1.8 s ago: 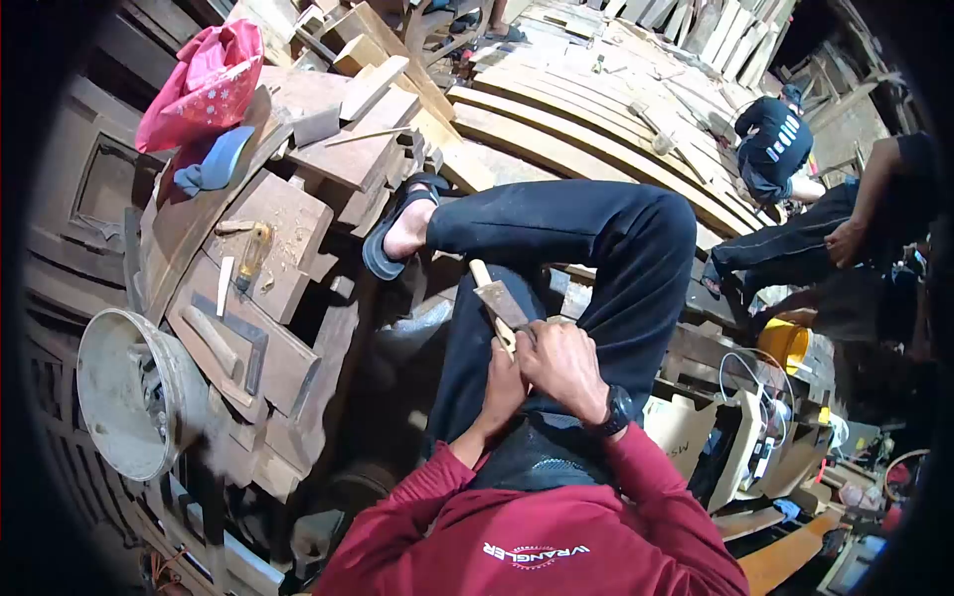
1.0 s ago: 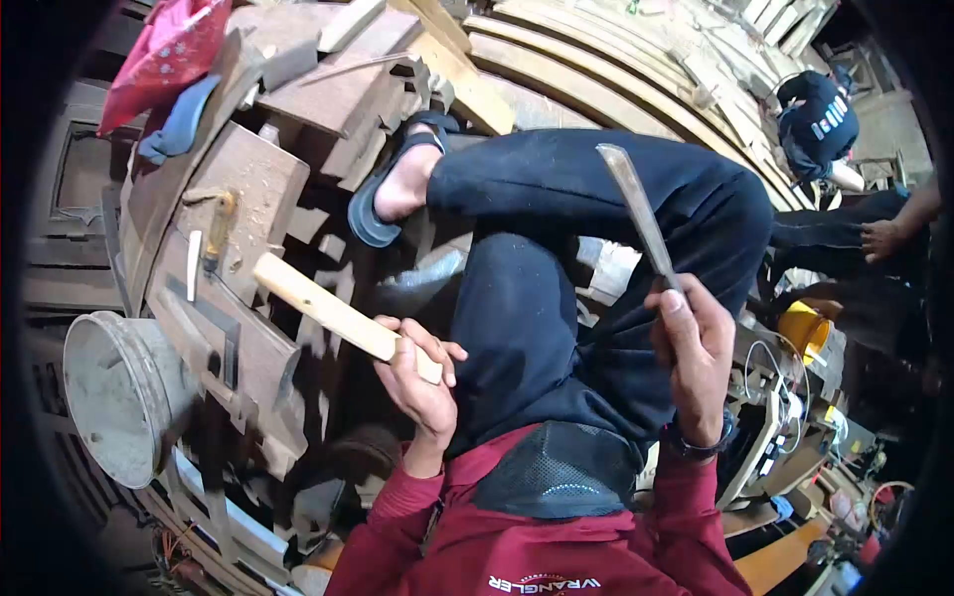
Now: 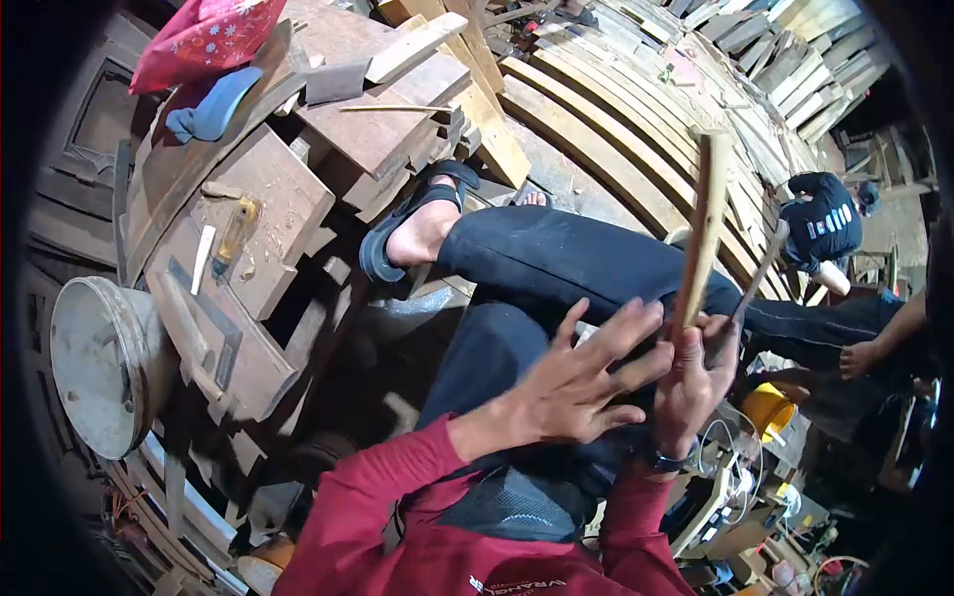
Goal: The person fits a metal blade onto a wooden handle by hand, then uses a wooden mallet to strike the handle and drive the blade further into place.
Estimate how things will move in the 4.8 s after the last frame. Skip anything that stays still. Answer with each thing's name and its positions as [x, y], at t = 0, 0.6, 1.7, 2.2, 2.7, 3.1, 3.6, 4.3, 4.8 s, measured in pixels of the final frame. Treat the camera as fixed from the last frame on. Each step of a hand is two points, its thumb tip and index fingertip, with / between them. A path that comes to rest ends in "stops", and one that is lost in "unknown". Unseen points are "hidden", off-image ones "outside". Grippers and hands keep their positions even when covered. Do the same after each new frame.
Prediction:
pale wooden handle: [702, 238] [736, 260] [752, 270] [686, 258] [476, 324] [496, 388] [508, 368] [515, 377] [515, 357]
flat metal blade: [753, 288] [776, 310] [786, 318] [738, 308] [547, 342] [539, 407] [528, 404] [536, 408] [543, 403]
left hand: [640, 414]/[667, 345] [574, 508]/[584, 491] [551, 150]/[530, 126] [486, 242]/[484, 222] [503, 376]/[516, 359] [532, 423]/[534, 414] [540, 412]/[537, 394] [543, 426]/[535, 416] [540, 412]/[531, 411]
right hand: [691, 326]/[705, 333] [724, 343]/[733, 347] [734, 350]/[743, 352] [687, 339]/[693, 343] [524, 391]/[539, 389] [557, 452]/[563, 433] [546, 436]/[551, 429] [548, 440]/[558, 435] [551, 434]/[561, 428]

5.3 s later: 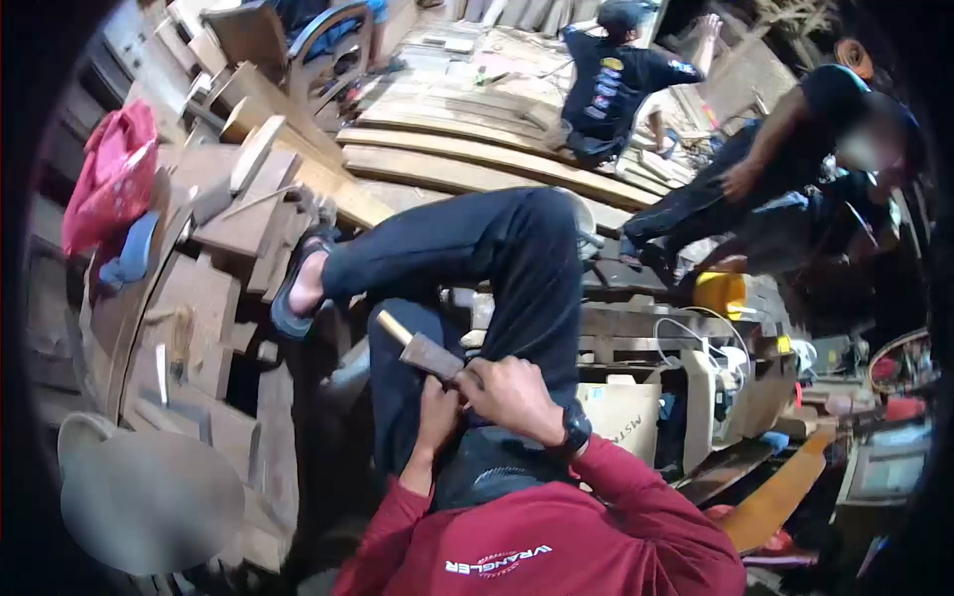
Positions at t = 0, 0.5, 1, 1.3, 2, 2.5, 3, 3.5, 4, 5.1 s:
pale wooden handle: [408, 341] [417, 353] [421, 356] [422, 356] [424, 355] [426, 357] [424, 356] [424, 354] [423, 355] [432, 360]
flat metal blade: [440, 362] [417, 348] [430, 357] [422, 355] [420, 350] [407, 341] [414, 346] [406, 335] [416, 346] [422, 351]
right hand: [462, 375]/[475, 375] [443, 367]/[458, 367] [450, 372]/[465, 372] [446, 371]/[459, 370] [440, 367]/[457, 368] [427, 360]/[442, 360] [433, 365]/[452, 365] [427, 354]/[446, 359] [435, 362]/[457, 368] [444, 372]/[452, 363]

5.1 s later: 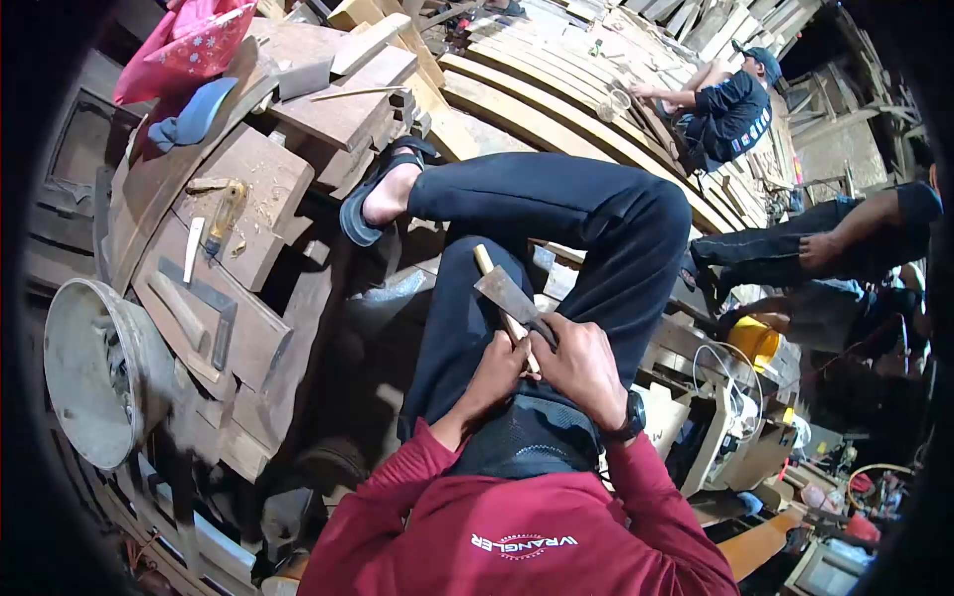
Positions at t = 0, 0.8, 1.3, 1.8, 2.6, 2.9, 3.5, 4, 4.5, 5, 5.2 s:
flat metal blade: [516, 304] [507, 280] [514, 295] [511, 285] [500, 283] [504, 282] [500, 280] [506, 293] [502, 283] [516, 301] [510, 288]
right hand: [535, 333]/[542, 326] [524, 317]/[531, 311] [529, 330]/[538, 324] [526, 316]/[533, 314] [518, 320]/[527, 317] [519, 318]/[529, 313] [519, 318]/[527, 312] [525, 328]/[533, 323] [521, 318]/[532, 314] [538, 328]/[547, 329] [531, 319]/[537, 323]

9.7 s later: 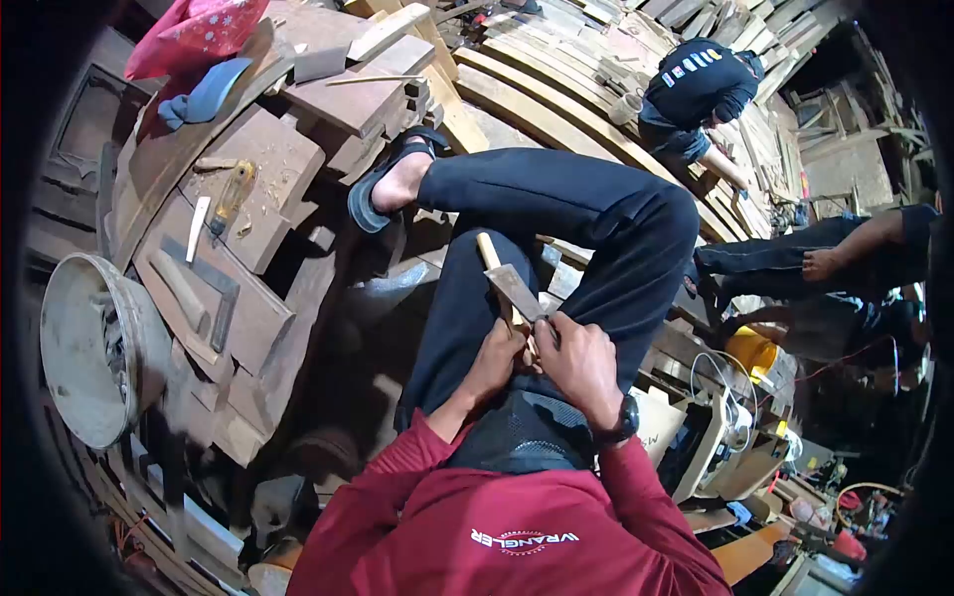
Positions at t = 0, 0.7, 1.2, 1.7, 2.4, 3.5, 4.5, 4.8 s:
flat metal blade: [520, 298] [519, 297] [517, 274] [514, 293] stops
right hand: [541, 323]/[554, 331] [537, 322]/[550, 330] [531, 305]/[543, 315] [530, 324]/[543, 326] [717, 343]/[725, 292] [675, 297]/[662, 326] [575, 340]/[585, 267] [578, 301]/[556, 290]

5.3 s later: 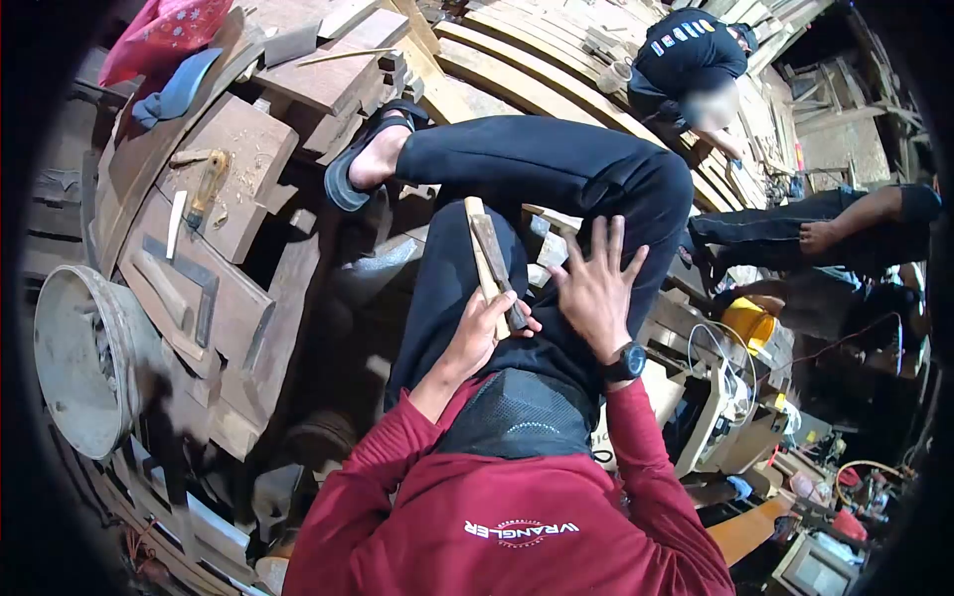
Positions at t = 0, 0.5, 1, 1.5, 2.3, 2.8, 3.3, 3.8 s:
left hand: [508, 293]/[520, 300] [492, 283]/[514, 280] [492, 279]/[517, 287] [514, 293]/[521, 279] [515, 298]/[507, 294] [524, 298]/[515, 289] [519, 296]/[513, 289] [518, 296]/[509, 282]
right hand: [557, 267]/[574, 230] [512, 304]/[515, 273] [529, 304]/[523, 271] [517, 316]/[510, 281] [527, 319]/[519, 289] [529, 296]/[521, 269] stops

